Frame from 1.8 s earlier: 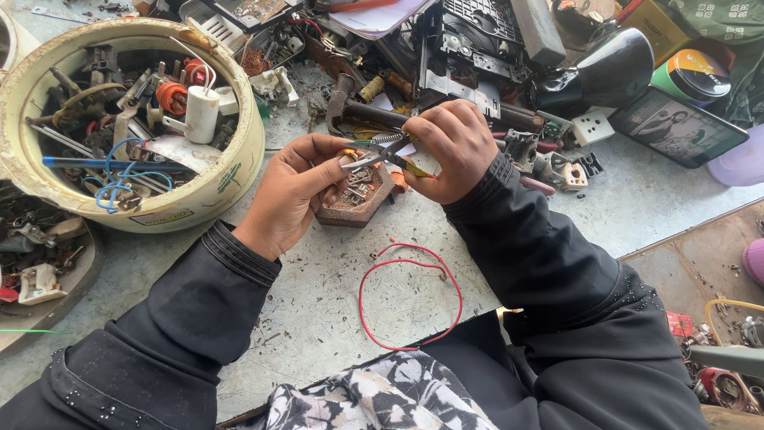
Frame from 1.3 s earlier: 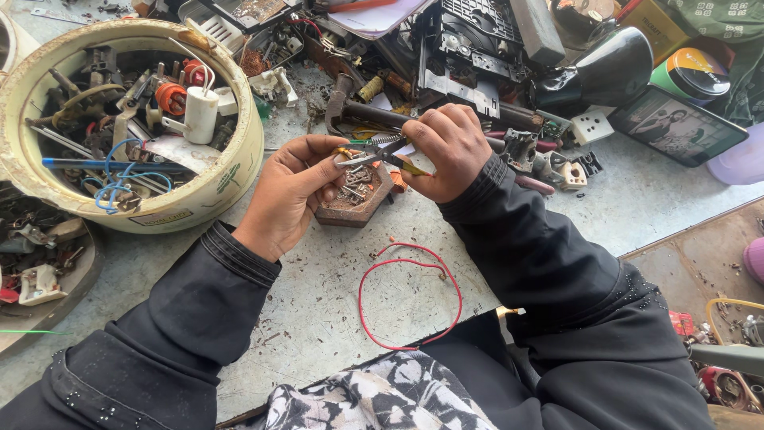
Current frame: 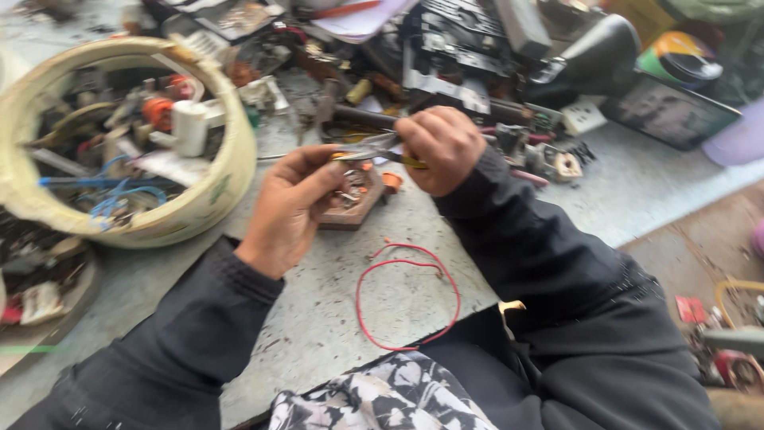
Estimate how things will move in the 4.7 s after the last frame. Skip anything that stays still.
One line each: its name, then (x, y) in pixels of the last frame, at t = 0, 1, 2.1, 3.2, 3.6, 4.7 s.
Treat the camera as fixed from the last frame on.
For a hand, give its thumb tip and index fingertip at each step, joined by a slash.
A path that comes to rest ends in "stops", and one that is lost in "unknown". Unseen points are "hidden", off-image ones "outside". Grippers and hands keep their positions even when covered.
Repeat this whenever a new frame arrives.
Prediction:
yellow-handled pliers: (383, 149) (384, 159) (383, 161) (373, 159) (375, 156) (370, 161)
right hand: (411, 144)/(401, 124) (398, 174)/(389, 141) (401, 173)/(394, 128) (393, 161)/(396, 132) (394, 165)/(397, 128) (382, 179)/(390, 131)

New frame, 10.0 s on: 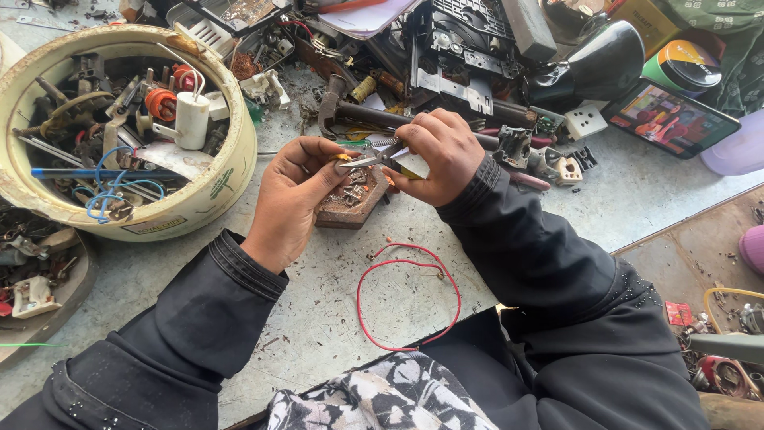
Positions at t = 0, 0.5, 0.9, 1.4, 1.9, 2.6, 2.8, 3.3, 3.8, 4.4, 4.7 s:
yellow-handled pliers: (381, 158) (382, 160) (376, 161) (376, 158) (386, 157) (388, 158) (386, 155) (389, 155) (386, 152) (390, 150) (404, 120)
small yellow electrical component: (344, 158) (346, 162) (341, 163) (344, 162) (357, 160) (359, 160) (358, 159) (359, 159) (357, 156) (362, 152) (359, 140)
left hand: (339, 163)/(338, 151) (343, 168)/(341, 156) (337, 168)/(337, 156) (339, 171)/(338, 157) (352, 169)/(350, 154) (354, 169)/(355, 156) (353, 167)/(353, 153) (354, 168)/(355, 154) (352, 166)/(351, 154) (353, 163)/(353, 148) (359, 151)/(363, 125)
right hand: (389, 175)/(400, 133) (387, 184)/(399, 141) (385, 180)/(397, 137) (398, 165)/(394, 132) (396, 166)/(396, 125) (403, 169)/(401, 132) (401, 164)/(400, 124) (407, 159)/(401, 134) (399, 156)/(391, 131) (395, 159)/(390, 140) (410, 139)/(424, 102)

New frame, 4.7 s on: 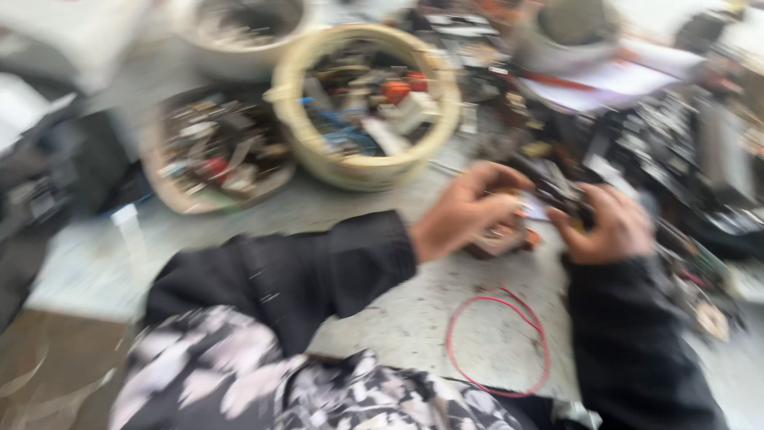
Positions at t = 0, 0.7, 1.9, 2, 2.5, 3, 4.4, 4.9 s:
small yellow electrical component: (514, 195) hidden (440, 191) (444, 194) (453, 181) hidden (449, 215) (431, 214)
left hand: (510, 203)/(524, 184) (496, 178)/(507, 176) (457, 167)/(471, 155) (467, 169)/(476, 157) (466, 188)/(474, 171) (478, 193)/(491, 193) (466, 190)/(482, 183) (460, 190)/(469, 183)
right hand: (550, 216)/(579, 190) (516, 221)/(515, 209) (492, 227)/(495, 217) (493, 225)/(495, 217) (483, 217)/(492, 210) (493, 210)/(500, 197) (483, 232)/(486, 215) (489, 217)/(497, 209)

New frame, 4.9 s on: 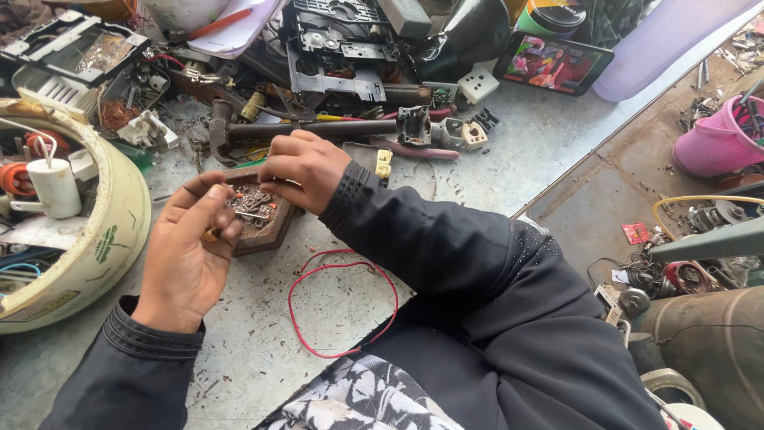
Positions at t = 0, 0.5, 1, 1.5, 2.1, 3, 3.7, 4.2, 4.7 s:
small yellow electrical component: (210, 235) (209, 228) (209, 220) hidden hidden (240, 205) (256, 199) (254, 211) (257, 229)
left hand: (213, 192)/(217, 178) (196, 190)/(214, 185) (235, 205)/(244, 199) (230, 204)/(242, 205) (222, 197)/(234, 195) (268, 193)/(278, 185) (285, 183)/(304, 190) (281, 199)/(297, 196) (302, 220)/(291, 205)
right hand: (265, 191)/(265, 179) (262, 192)/(253, 182) (253, 206)/(246, 197) (256, 206)/(250, 193) (266, 185)/(264, 175) (309, 162)/(297, 171) (319, 155)/(309, 161) (314, 173)/(306, 180) (320, 184)/(311, 191)

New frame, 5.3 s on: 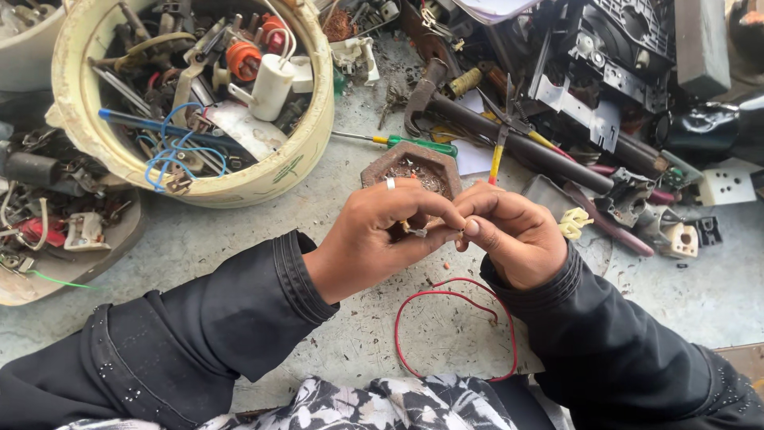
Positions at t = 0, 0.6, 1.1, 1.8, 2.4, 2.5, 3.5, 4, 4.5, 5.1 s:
small yellow electrical component: (409, 227) (399, 229) (397, 216) hidden hidden hidden hidden hidden (206, 222) (183, 207)
left hand: (447, 239)/(453, 224) (439, 244)/(445, 228) (408, 181)/(433, 169) (438, 115)/(464, 121) (494, 260)/(492, 262) (374, 290)/(379, 274) outside unknown
right hand: (471, 226)/(452, 222) (462, 235)/(447, 227) (486, 191)/(475, 177) (508, 155)/(495, 142) (505, 152)/(491, 138) (495, 160)/(483, 149) (484, 168)/(471, 155) (487, 172)/(476, 158) (489, 182)/(478, 168) (483, 180)/(471, 165)

